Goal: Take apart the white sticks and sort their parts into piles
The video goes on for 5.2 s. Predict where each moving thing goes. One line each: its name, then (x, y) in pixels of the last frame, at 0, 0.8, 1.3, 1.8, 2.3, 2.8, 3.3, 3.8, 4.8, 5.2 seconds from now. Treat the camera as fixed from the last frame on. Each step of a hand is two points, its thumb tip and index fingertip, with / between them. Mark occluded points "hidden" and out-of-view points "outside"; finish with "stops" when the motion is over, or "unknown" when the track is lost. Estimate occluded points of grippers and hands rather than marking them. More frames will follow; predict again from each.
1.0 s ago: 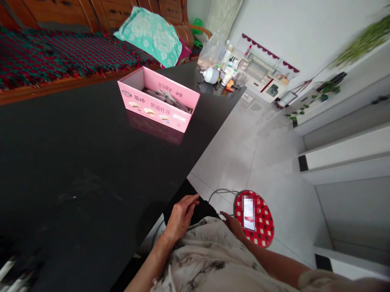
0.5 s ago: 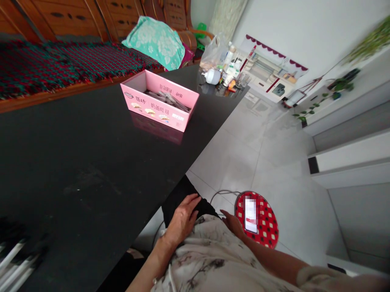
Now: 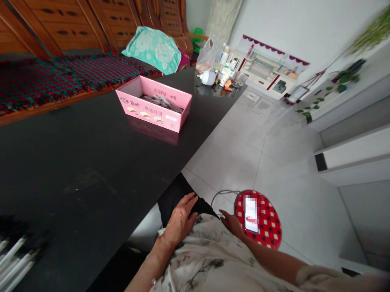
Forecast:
left hand: (194, 212)/(200, 198) (191, 211)/(197, 198) (197, 207)/(203, 199) (197, 206)/(203, 199) (196, 206)/(202, 199) (196, 207)/(202, 199) (197, 207)/(202, 199) (197, 207)/(202, 199) (122, 227)/(124, 209) (2, 276)/(3, 257)
right hand: (221, 218)/(214, 209) (219, 219)/(212, 210) (230, 227)/(222, 216) (239, 236)/(231, 219) (244, 242)/(236, 228) (244, 241)/(238, 229) (248, 231)/(244, 221) unknown

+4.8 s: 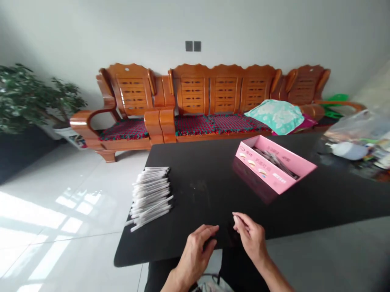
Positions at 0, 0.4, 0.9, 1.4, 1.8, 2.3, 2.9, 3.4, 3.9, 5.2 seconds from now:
white pen barrel: hidden hidden hidden (196, 182) (199, 176) (204, 169) (201, 171) stops
left hand: (215, 242)/(222, 228) (170, 209)/(173, 201) (167, 199)/(168, 198) (200, 182)/(202, 182) (202, 176)/(204, 177) (188, 169)/(191, 167) (188, 169)/(190, 169) (188, 169)/(189, 167) (189, 170)/(189, 167) (186, 169)/(188, 170)
right hand: (237, 220)/(233, 216) (232, 215)/(228, 212) (230, 214)/(227, 213) (220, 184)/(215, 187) (208, 170)/(210, 179) (219, 166)/(217, 171) (215, 169)/(213, 174) (215, 169)/(212, 175) (214, 170)/(211, 175) (212, 172)/(210, 177)

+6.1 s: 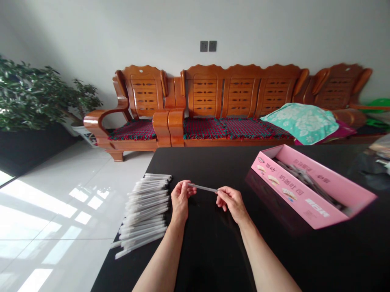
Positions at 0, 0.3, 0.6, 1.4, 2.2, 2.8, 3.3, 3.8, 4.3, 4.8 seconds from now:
white pen barrel: (202, 187) (202, 188) (202, 188) (201, 188) (200, 188) (199, 187) (199, 189) (196, 187) (193, 185) (198, 189)
thin pen refill: hidden hidden hidden hidden hidden hidden hidden (216, 192) (227, 180) (215, 189)
small black pen tip: hidden hidden hidden hidden (217, 193) hidden hidden (212, 204) stops
left hand: (187, 182)/(190, 182) (186, 182)/(189, 182) (187, 182)/(189, 183) (187, 182)/(189, 183) (183, 181)/(186, 183) (183, 181)/(185, 183) (184, 181)/(186, 184) (181, 181)/(183, 183) (176, 182)/(179, 182) (183, 181)/(186, 183)
right hand: (219, 190)/(216, 195) (218, 191)/(216, 195) (217, 192)/(215, 196) (217, 193)/(214, 197) (220, 192)/(218, 195) (213, 199)/(211, 197) (214, 197)/(214, 194) (223, 193)/(222, 197) (241, 186)/(241, 188) (225, 196)/(226, 201)

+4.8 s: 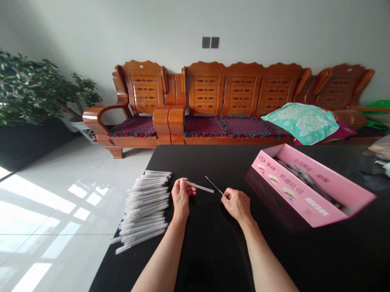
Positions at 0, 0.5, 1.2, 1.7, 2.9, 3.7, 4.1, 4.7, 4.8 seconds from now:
white pen barrel: (199, 187) (204, 190) (207, 191) (207, 192) (207, 191) (208, 192) (207, 192) (227, 186) (236, 187)
left hand: (184, 178)/(187, 180) (191, 180)/(195, 182) (194, 181)/(196, 181) (195, 181)/(197, 182) (197, 181)/(200, 182) (199, 182)/(202, 182) (198, 182)/(201, 183) (194, 180)/(195, 180) (195, 182)/(194, 181)
right hand: (225, 194)/(226, 199) (213, 196)/(213, 201) (211, 196)/(208, 203) (210, 197)/(210, 206) (212, 197)/(210, 205) (211, 196)/(207, 203) (211, 197)/(209, 204) (228, 189)/(227, 191) (236, 189)/(236, 191)

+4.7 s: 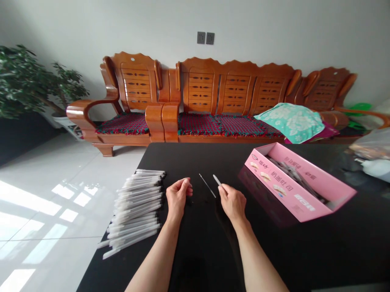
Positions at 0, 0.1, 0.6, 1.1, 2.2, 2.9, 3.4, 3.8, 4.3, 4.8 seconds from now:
white pen barrel: (221, 185) (230, 185) (239, 190) (241, 194) stops
white pen barrel: hidden hidden hidden (148, 176) (194, 187) (192, 184) stops
left hand: (188, 179)/(189, 179) (189, 181)/(188, 180) (186, 186)/(182, 184) (160, 179)/(164, 177) (206, 189)/(209, 190) (191, 180)/(193, 182) stops
right hand: (221, 188)/(220, 190) (230, 188)/(229, 189) (240, 189)/(242, 187) (221, 187)/(220, 188) (213, 189)/(211, 198) (209, 191)/(206, 197) (207, 193)/(204, 199) stops

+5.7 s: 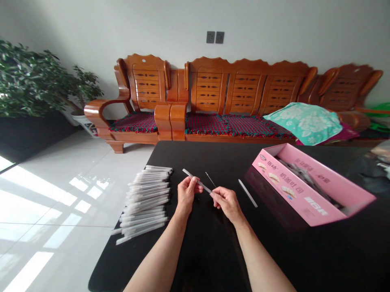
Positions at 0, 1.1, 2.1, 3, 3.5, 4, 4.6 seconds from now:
white pen barrel: (198, 181) (198, 181) (194, 180) (198, 182) (185, 177) (205, 185) (209, 189)
thin pen refill: hidden hidden hidden hidden (224, 183) (215, 185) (214, 182)
left hand: (198, 177)/(199, 180) (197, 177)/(199, 181) (194, 176)/(196, 180) (198, 177)/(199, 181) (182, 174)/(185, 176) (205, 181)/(207, 182) (204, 181)/(209, 182)
right hand: (212, 193)/(212, 197) (213, 194)/(212, 200) (210, 209)/(210, 208) (213, 194)/(213, 199) (233, 193)/(235, 198) (220, 190)/(220, 197) (214, 192)/(207, 200)

